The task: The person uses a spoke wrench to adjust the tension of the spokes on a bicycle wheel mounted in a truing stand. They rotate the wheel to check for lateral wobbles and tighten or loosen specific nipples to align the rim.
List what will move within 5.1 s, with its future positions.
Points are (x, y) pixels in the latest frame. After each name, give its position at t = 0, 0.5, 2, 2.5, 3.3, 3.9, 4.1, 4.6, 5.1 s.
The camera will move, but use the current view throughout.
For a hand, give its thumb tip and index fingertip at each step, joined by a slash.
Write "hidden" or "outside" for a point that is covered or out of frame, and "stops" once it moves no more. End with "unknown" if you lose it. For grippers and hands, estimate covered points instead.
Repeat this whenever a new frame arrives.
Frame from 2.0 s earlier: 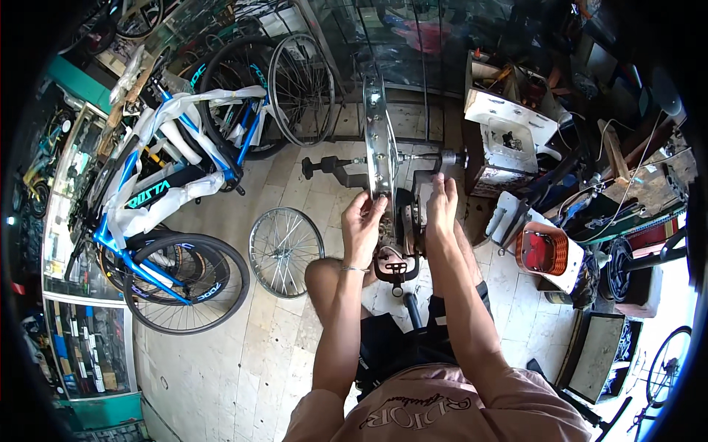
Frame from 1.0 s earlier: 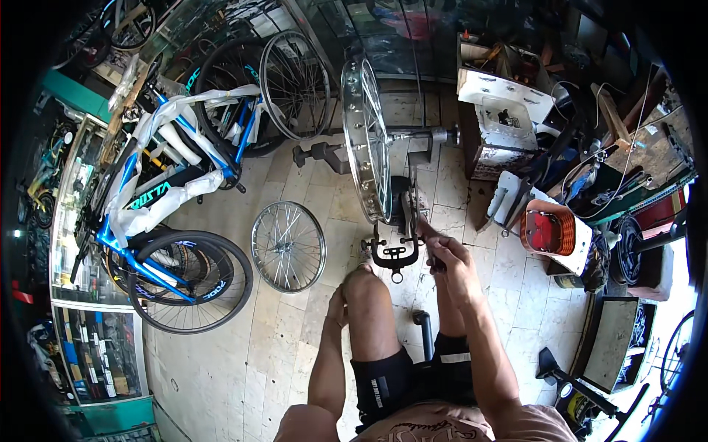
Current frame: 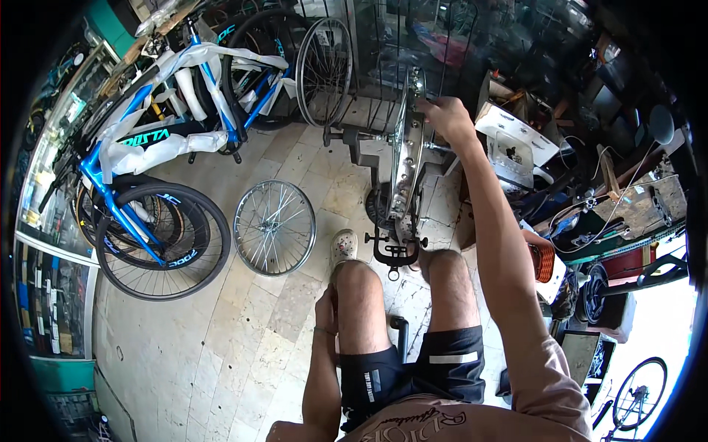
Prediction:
chrome spoked wheel with wide rim: (407, 144) (406, 145) (422, 148) (416, 147) (425, 147) stops
small round metal spoke wrench: hidden hidden (368, 204) (377, 205) (393, 215) stops
left hand: (329, 287)/(338, 295) (338, 287)/(350, 288) (378, 205)/(372, 199) (382, 211)/(379, 201) (390, 216)/(390, 212) (392, 213)/(398, 209) (391, 210)/(396, 207) (393, 214)/(397, 210) (393, 207)/(395, 204)
right hand: (419, 106)/(429, 112) (408, 101)/(417, 112) (408, 233)/(407, 224) (407, 227)/(403, 217) (411, 224)/(412, 218) (405, 214)/(406, 213) (407, 214)/(407, 214) (405, 219)/(406, 211) (404, 222)/(405, 212)

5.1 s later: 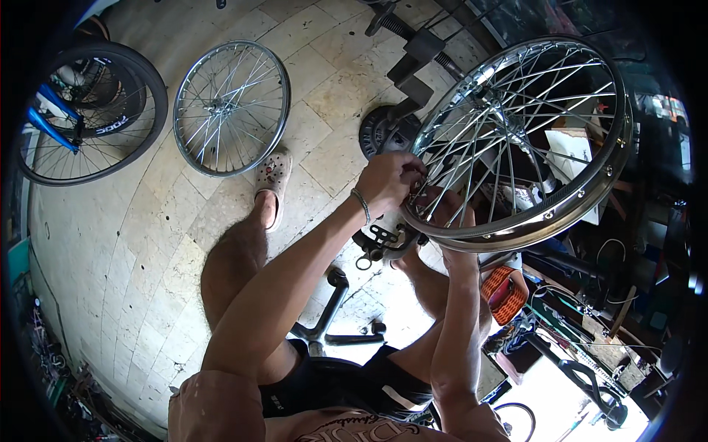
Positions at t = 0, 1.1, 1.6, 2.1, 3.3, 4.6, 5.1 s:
small round metal spoke wrench: (418, 182) (413, 179) (420, 186) (420, 186) (418, 190) (419, 199) (425, 200)
left hand: (417, 176)/(421, 172) (410, 186)/(423, 178) (417, 188)/(421, 178) (420, 195)/(419, 173) (426, 179)/(418, 190) (426, 190)/(419, 182) (422, 194)/(424, 190)
right hand: (421, 211)/(427, 189) (435, 220)/(432, 203) (431, 210)/(432, 193) (424, 213)/(436, 192) (397, 210)/(423, 202) (399, 214)/(418, 204) (398, 212)/(413, 208)

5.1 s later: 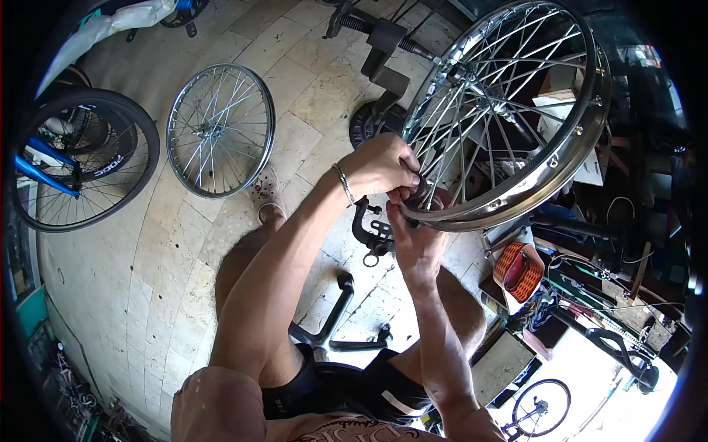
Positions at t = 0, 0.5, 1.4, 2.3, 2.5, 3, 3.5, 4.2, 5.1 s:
chrome spoked wheel with wide rim: (499, 109) (495, 108) (493, 107) (496, 107) (493, 107) (476, 118) (431, 64) (440, 61) (431, 59)
small round metal spoke wrench: (418, 188) (413, 186) (422, 180) (414, 180) (419, 185) (396, 187) (395, 185) (389, 180) (389, 182)
left hand: (414, 182)/(415, 178) (414, 175)/(410, 177) (433, 178)/(417, 180) (406, 183)/(405, 169) (412, 184)/(411, 172) (399, 182)/(406, 173) (387, 192)/(406, 166) (384, 172)/(387, 160) (391, 196)/(396, 167)
right hand: (392, 205)/(407, 198) (391, 205)/(407, 192) (392, 206)/(412, 192) (391, 208)/(418, 191) (390, 210)/(419, 189) (378, 209)/(412, 189) (368, 212)/(414, 187) (360, 209)/(421, 180) (366, 212)/(413, 184)

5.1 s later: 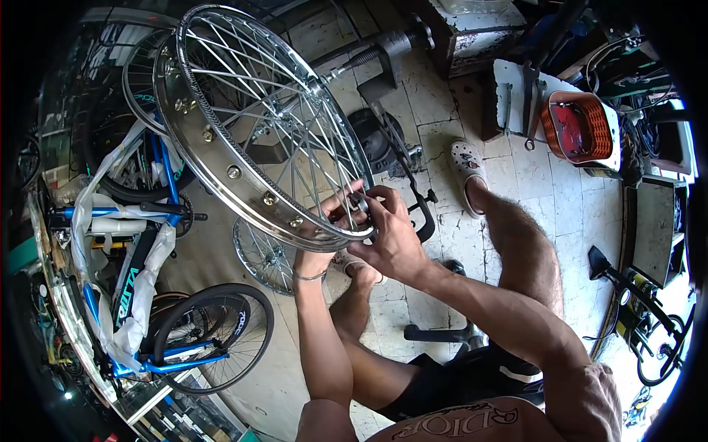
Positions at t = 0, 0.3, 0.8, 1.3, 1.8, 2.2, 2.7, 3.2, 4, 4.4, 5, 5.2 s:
left hand: (363, 217)/(356, 187) (357, 209)/(351, 197) (360, 205)/(356, 194) (367, 211)/(356, 186) (343, 211)/(341, 196) (356, 209)/(350, 194) (369, 203)/(356, 199) (364, 206)/(354, 188) (373, 202)/(360, 192) (342, 209)/(339, 196) (360, 208)/(357, 199) (348, 209)/(345, 196)

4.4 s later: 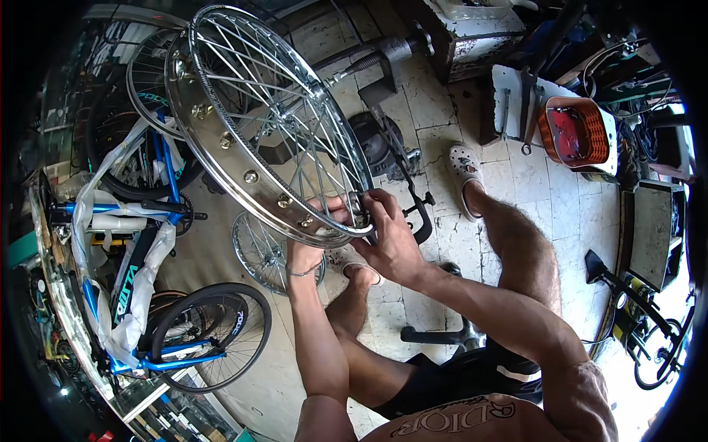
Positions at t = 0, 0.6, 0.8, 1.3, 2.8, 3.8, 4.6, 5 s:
small round metal spoke wrench: (355, 206) (356, 209) (352, 209) (311, 213) (346, 211) stops
left hand: (340, 211)/(338, 199) (358, 209)/(356, 201) (346, 211)/(343, 199) (314, 214)/(314, 206) (332, 214)/(332, 203) (318, 187)/(351, 195) (333, 214)/(334, 201) (351, 207)/(346, 195)

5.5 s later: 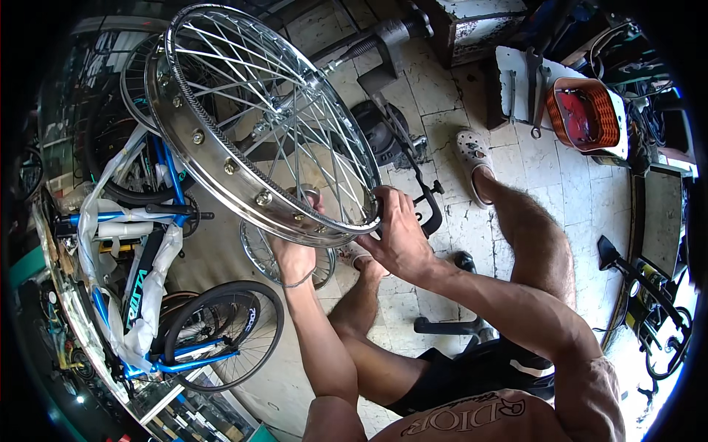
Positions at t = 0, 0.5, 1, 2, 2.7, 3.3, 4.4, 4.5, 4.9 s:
small round metal spoke wrench: (306, 196) (350, 202) (364, 195) (365, 198) (366, 197) (366, 202) stops
left hand: (311, 200)/(307, 194) (353, 204)/(350, 191) (367, 197)/(355, 180) (372, 191)/(356, 180) (370, 184)/(364, 177) (357, 200)/(351, 197) (356, 188)/(364, 184) (354, 196)/(355, 191) (373, 181)/(374, 174)

